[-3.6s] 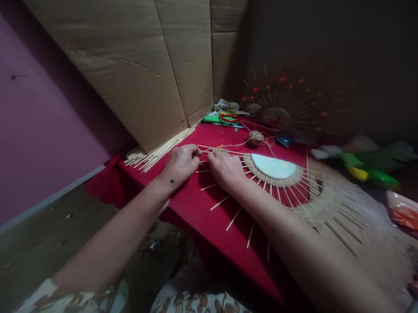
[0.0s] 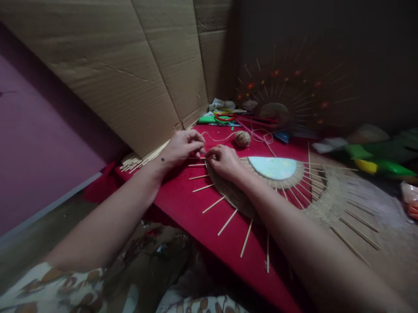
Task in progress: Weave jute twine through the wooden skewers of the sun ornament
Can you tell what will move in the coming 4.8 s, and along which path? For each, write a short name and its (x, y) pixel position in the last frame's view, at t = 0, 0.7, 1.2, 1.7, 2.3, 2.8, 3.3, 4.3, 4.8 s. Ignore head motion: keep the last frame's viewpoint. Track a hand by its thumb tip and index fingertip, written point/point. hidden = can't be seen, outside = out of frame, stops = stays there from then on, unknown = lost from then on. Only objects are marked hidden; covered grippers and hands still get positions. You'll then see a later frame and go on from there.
strand of jute twine: (205, 149) (198, 151) (197, 159) (196, 157) (198, 159) (208, 159) (207, 156) (211, 170) (212, 184)
left hand: (204, 146)/(204, 145) (190, 160)/(190, 162) (188, 165)/(188, 168) (186, 165)/(186, 168) (189, 167)/(189, 170) (208, 170)/(210, 172) (208, 162)/(207, 162) stops
right hand: (211, 158)/(205, 157) (211, 159)/(203, 158) (211, 158)/(203, 158) (211, 158)/(203, 157) (211, 157)/(203, 156) (211, 161)/(202, 159) (211, 160)/(203, 157) (210, 176)/(219, 174) (210, 188)/(215, 189)

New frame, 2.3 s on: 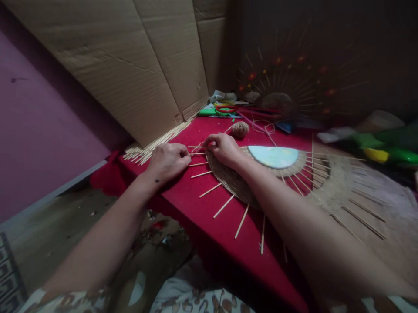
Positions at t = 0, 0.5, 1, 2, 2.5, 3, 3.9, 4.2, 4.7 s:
strand of jute twine: (197, 149) (207, 148) (206, 146) (207, 156) (208, 170) (215, 164) (210, 170) (207, 170) (214, 175)
left hand: (188, 156)/(188, 159) (205, 158)/(208, 160) (206, 151)/(206, 152) (207, 151)/(206, 152) (205, 150)/(206, 151) (210, 172)/(213, 175) (207, 169)/(208, 172) (202, 170)/(205, 173) (198, 169)/(200, 170)
right hand: (210, 147)/(202, 146) (210, 150)/(201, 149) (209, 149)/(202, 147) (206, 162)/(215, 161) (206, 173)/(211, 176) (217, 158)/(224, 160) (216, 174)/(214, 172) (255, 118)/(236, 134) (218, 192)/(209, 185)

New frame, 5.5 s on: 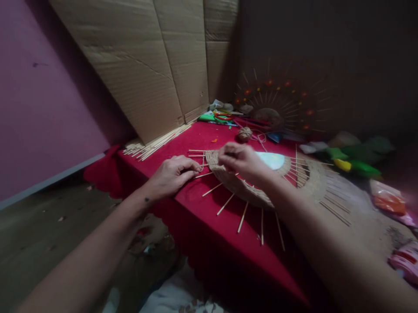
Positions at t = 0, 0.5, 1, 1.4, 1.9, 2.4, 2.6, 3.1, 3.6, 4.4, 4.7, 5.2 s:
strand of jute twine: (216, 163) (218, 164) (206, 173) (201, 169) (203, 166) (213, 172) (225, 168) (245, 169) (255, 198) (243, 204) (245, 202) (233, 206)
left hand: (197, 172)/(200, 173) (201, 170)/(203, 172) (201, 170)/(203, 172) (197, 176)/(201, 178) (195, 178)/(196, 179) (211, 176)/(210, 178) (221, 174)/(222, 177) (216, 173)/(221, 166) (227, 175)/(228, 176) (229, 186)/(231, 187) (228, 190)/(229, 186) (225, 187)/(229, 186)
right hand: (223, 153)/(224, 158) (238, 161)/(231, 160) (220, 174)/(210, 178) (205, 173)/(202, 173) (210, 167)/(207, 170) (219, 167)/(212, 154) (223, 165)/(215, 163) (265, 165)/(262, 171) (267, 199)/(259, 204) (258, 211)/(250, 217) (260, 210)/(252, 218) (248, 226)/(248, 236)

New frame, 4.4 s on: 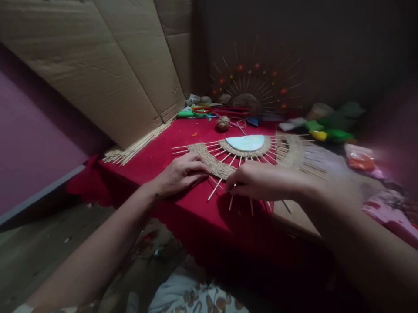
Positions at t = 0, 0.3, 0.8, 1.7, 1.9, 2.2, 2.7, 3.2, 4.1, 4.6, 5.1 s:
strand of jute twine: (221, 188) (223, 186) (210, 191) (238, 176) (239, 180) (240, 181) (244, 187) (239, 203) (266, 182) (251, 179) (255, 179)
left hand: (207, 174)/(211, 175) (208, 179)/(210, 175) (204, 176)/(209, 175) (203, 174)/(209, 169) (204, 174)/(208, 170) (219, 180)/(219, 177) (219, 181)/(226, 177) (220, 180)/(224, 178) (215, 177)/(218, 178) (206, 161)/(205, 162) (233, 176)/(230, 175)
right hand: (234, 191)/(230, 199) (237, 190)/(232, 199) (223, 206)/(227, 215) (249, 174)/(244, 179) (248, 179)/(245, 185) (248, 179)/(243, 185) (255, 188)/(248, 195) (254, 217)/(261, 228) (269, 183)/(275, 191) (256, 177)/(257, 185) (261, 179)/(256, 184)

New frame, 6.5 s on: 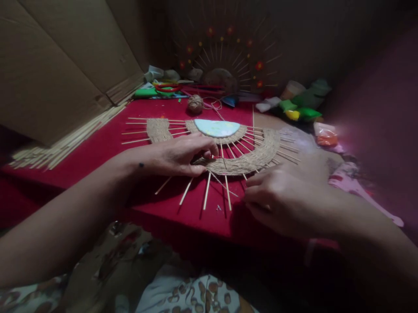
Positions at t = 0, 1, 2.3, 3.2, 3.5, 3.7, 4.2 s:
semicircular sun ornament of skewers and jute: (216, 146) (217, 145) (213, 147) (223, 144) (227, 147) (227, 147) (221, 145)
strand of jute twine: (232, 191) (237, 166) (233, 172) (236, 169) (238, 171) (241, 171) (245, 167)
left hand: (202, 167)/(213, 159) (215, 160)/(217, 159) (201, 193)/(208, 181) (221, 206)/(227, 184) (231, 202)/(236, 180) (224, 172)/(225, 161) (234, 172)/(236, 161)
right hand: (252, 203)/(266, 215) (243, 165)/(235, 165) (239, 171)/(230, 169) (244, 172)/(233, 171) (246, 170)/(236, 170) (248, 170)/(244, 173) (254, 171)/(249, 176)

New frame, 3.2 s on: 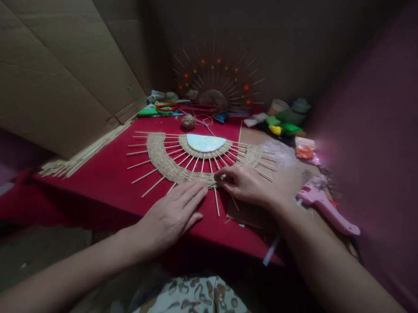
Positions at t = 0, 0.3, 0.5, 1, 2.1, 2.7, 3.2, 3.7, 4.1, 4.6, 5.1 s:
strand of jute twine: (217, 180) (218, 182) (221, 182) (224, 179) (233, 205) (233, 204) (234, 206) (238, 204) (247, 195) (252, 181) (266, 177)
left hand: (200, 213)/(207, 193) (206, 209)/(213, 190) (201, 184)/(205, 173) (215, 183)/(219, 173) (215, 183)/(216, 173) (214, 184)/(215, 173) (223, 188)/(228, 181) (232, 188)/(229, 189) (229, 188)/(227, 189) (218, 189)/(220, 194) (216, 187)/(221, 191)
right hand: (223, 183)/(215, 182) (225, 182)/(217, 181) (227, 181)/(223, 184) (231, 182)/(227, 186) (250, 215)/(243, 218) (255, 213)/(241, 212) (253, 218)/(237, 210) (253, 217)/(239, 209) (258, 197)/(254, 199) (256, 180)/(254, 181) (272, 177)/(269, 178)

